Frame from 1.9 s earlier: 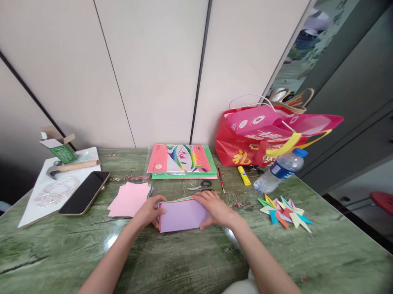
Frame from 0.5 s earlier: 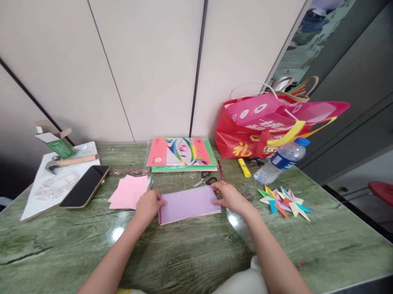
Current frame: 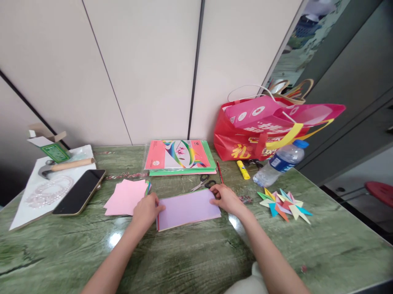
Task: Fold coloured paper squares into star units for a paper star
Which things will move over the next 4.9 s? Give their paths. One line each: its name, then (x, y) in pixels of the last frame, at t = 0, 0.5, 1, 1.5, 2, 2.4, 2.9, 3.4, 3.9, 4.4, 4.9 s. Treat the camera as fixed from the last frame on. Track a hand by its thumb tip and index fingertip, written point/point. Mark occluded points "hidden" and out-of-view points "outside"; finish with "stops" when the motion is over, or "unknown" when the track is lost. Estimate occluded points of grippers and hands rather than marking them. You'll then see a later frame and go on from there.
lilac paper sheet: (188, 209) (188, 207) (188, 188) (170, 165) (188, 197) (189, 198) (198, 209) (199, 208) (196, 211) stops
left hand: (162, 207)/(158, 206) (162, 208)/(160, 207) (171, 198)/(167, 205) (164, 185)/(169, 175) (179, 205)/(182, 206) (178, 211)/(185, 209) (178, 211)/(182, 213) (174, 202)/(183, 196) (176, 224)/(180, 215) (181, 233)/(183, 218) (179, 239)/(183, 220)
right hand: (213, 202)/(210, 193) (211, 194)/(213, 195) (214, 190)/(211, 185) (195, 202)/(189, 186) (182, 221)/(182, 220) (183, 219)/(187, 220) (180, 223)/(184, 225) (181, 213)/(184, 216) (187, 209)/(183, 204) (185, 210)/(184, 203) (184, 211)/(186, 211)

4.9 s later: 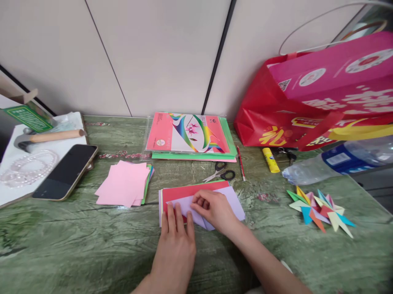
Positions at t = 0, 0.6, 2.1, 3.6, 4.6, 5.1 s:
left hand: (184, 237)/(190, 213) (185, 237)/(190, 213) (188, 234)/(190, 212) (187, 238)/(192, 214) (188, 249)/(179, 205) (189, 288)/(195, 212)

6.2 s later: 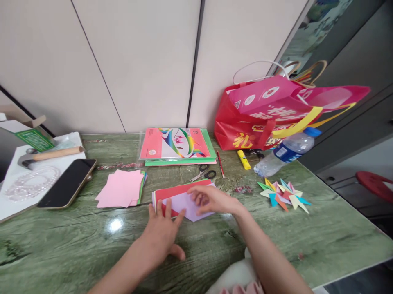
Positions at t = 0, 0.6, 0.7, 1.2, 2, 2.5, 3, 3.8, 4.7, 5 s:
left hand: (182, 265)/(184, 209) (184, 244)/(181, 214) (183, 242)/(181, 212) (182, 241)/(181, 212) (179, 235)/(182, 211) (176, 243)/(180, 210) (174, 243)/(180, 212) (177, 255)/(185, 217) (172, 235)/(182, 204) (176, 250)/(182, 210)
right hand: (200, 212)/(189, 194) (215, 195)/(215, 184) (215, 195)/(215, 186) (213, 191)/(212, 189) (210, 217)/(197, 196) (208, 208)/(205, 192) (214, 199)/(204, 198) (192, 196)/(195, 188) (199, 202)/(201, 201) (197, 196)/(196, 195)

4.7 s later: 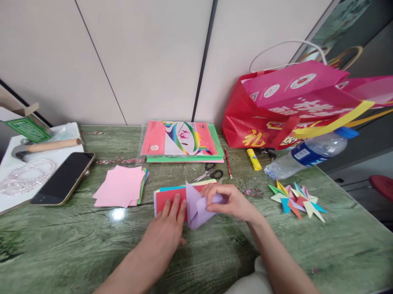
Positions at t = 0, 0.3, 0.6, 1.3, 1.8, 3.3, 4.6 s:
lilac paper sheet: (198, 207) (197, 208) (194, 201) (189, 197) stops
left hand: (174, 239)/(185, 206) (179, 255)/(185, 212) (174, 242)/(185, 209) (179, 239)/(185, 210) (180, 245)/(187, 211) (172, 257)/(187, 214) (172, 247)/(187, 215)
right hand: (206, 208)/(208, 206) (203, 199)/(203, 198) (207, 190)/(201, 191) (197, 210)/(196, 185) (194, 206)/(194, 182) (191, 213)/(188, 192) (190, 213)/(187, 190)

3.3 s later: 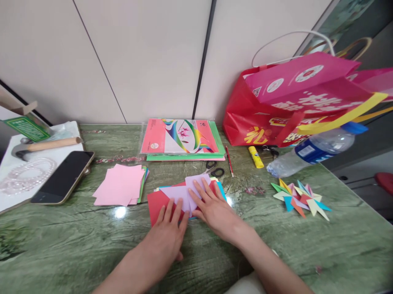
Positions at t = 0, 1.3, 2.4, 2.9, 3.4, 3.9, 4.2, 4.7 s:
left hand: (173, 257)/(187, 213) (172, 247)/(188, 214) (167, 257)/(191, 216) (167, 254)/(188, 214) (167, 257)/(187, 214) (167, 258)/(192, 217) (167, 256)/(190, 214) (172, 253)/(190, 218)

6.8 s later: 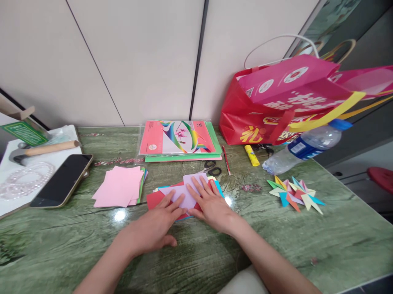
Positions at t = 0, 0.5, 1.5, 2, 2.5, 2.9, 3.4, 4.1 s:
lilac paper sheet: (186, 194) (186, 193) (186, 194) (186, 194) (186, 193) (186, 194) (186, 193) (195, 166)
left hand: (171, 243)/(188, 211) (172, 246)/(190, 211) (182, 247)/(192, 211) (183, 245)/(192, 213) (180, 244)/(191, 211) (177, 251)/(193, 214) (176, 249)/(193, 216) (174, 212)/(179, 201)

